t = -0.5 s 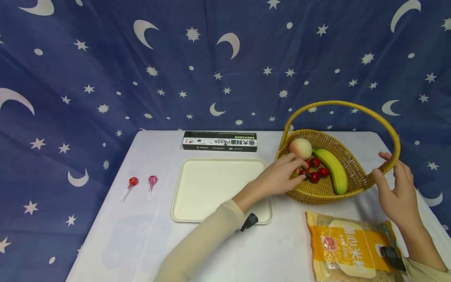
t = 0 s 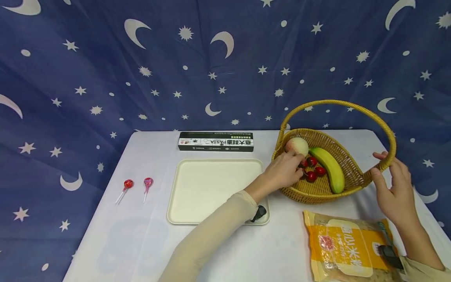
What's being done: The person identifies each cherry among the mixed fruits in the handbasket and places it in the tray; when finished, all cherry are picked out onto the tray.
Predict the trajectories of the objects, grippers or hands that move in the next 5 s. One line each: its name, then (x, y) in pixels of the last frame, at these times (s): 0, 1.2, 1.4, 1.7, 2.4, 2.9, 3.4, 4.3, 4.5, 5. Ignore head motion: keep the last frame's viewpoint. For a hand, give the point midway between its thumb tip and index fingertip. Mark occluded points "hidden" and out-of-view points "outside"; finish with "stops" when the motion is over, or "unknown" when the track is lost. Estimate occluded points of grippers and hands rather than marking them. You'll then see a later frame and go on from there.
bright red cherry: hidden (302, 167) (304, 165) (304, 164) (281, 165) (241, 167) (206, 169) (197, 172) stops
left hand: (300, 166) (304, 172) (309, 169) (310, 166) (287, 166) (246, 168) (210, 168) (202, 170) stops

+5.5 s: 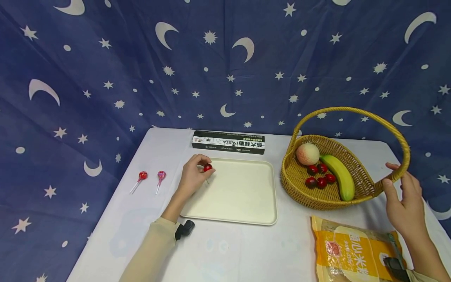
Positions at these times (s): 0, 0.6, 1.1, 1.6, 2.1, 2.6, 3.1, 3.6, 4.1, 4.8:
bright red cherry: (208, 168) (206, 169) (208, 169) (203, 165) (198, 161) stops
left hand: (212, 167) (211, 169) (215, 168) (223, 164) (241, 163) (264, 165) (282, 168) (293, 171) (302, 171) (316, 175)

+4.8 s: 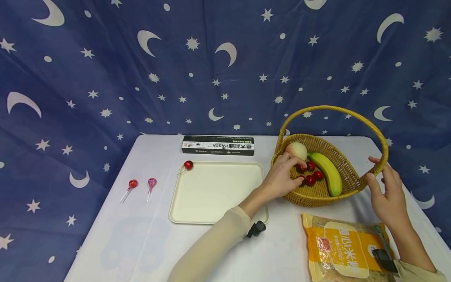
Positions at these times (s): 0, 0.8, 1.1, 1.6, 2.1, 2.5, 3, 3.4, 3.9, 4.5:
dark red cherry: hidden hidden hidden hidden hidden (308, 172) (303, 168) (299, 166) (295, 163) (283, 162)
left hand: (303, 173) (310, 176) (311, 179) (306, 182) (308, 178) (313, 173) (311, 171) (308, 169) (305, 166) (288, 163)

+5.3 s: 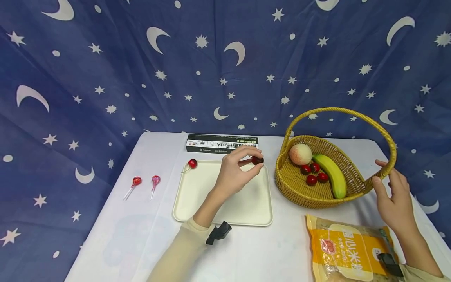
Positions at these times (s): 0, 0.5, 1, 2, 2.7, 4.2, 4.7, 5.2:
dark red cherry: (257, 160) (234, 161) (219, 164) (212, 171) (212, 174) hidden (213, 175) (213, 175)
left hand: (262, 162) (238, 162) (224, 164) (218, 174) (217, 175) (240, 170) (259, 171) (284, 174)

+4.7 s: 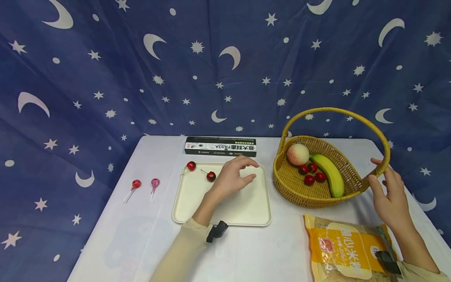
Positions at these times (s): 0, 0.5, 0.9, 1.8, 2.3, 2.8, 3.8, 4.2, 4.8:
red cherry: (309, 179) (309, 179) (309, 179) (309, 179) hidden hidden (318, 171) (321, 171) (315, 168)
left hand: (256, 171) (281, 174) (293, 176) (316, 179) (319, 180) (312, 184) (324, 174) (327, 173) (321, 171)

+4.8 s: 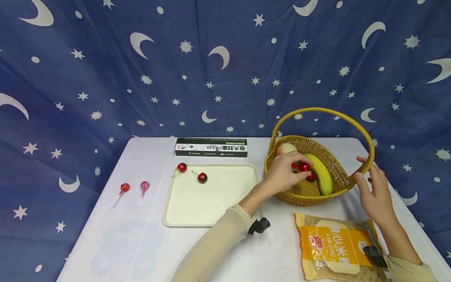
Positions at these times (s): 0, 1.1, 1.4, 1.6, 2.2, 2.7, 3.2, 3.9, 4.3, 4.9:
red cherry: (304, 167) (265, 162) (254, 160) (253, 161) (250, 161) (237, 163) (233, 167) (230, 171) (229, 173) (230, 175)
left hand: (310, 169) (270, 163) (259, 162) (258, 162) (254, 162) (242, 164) (237, 168) (236, 171) (234, 175) (235, 176)

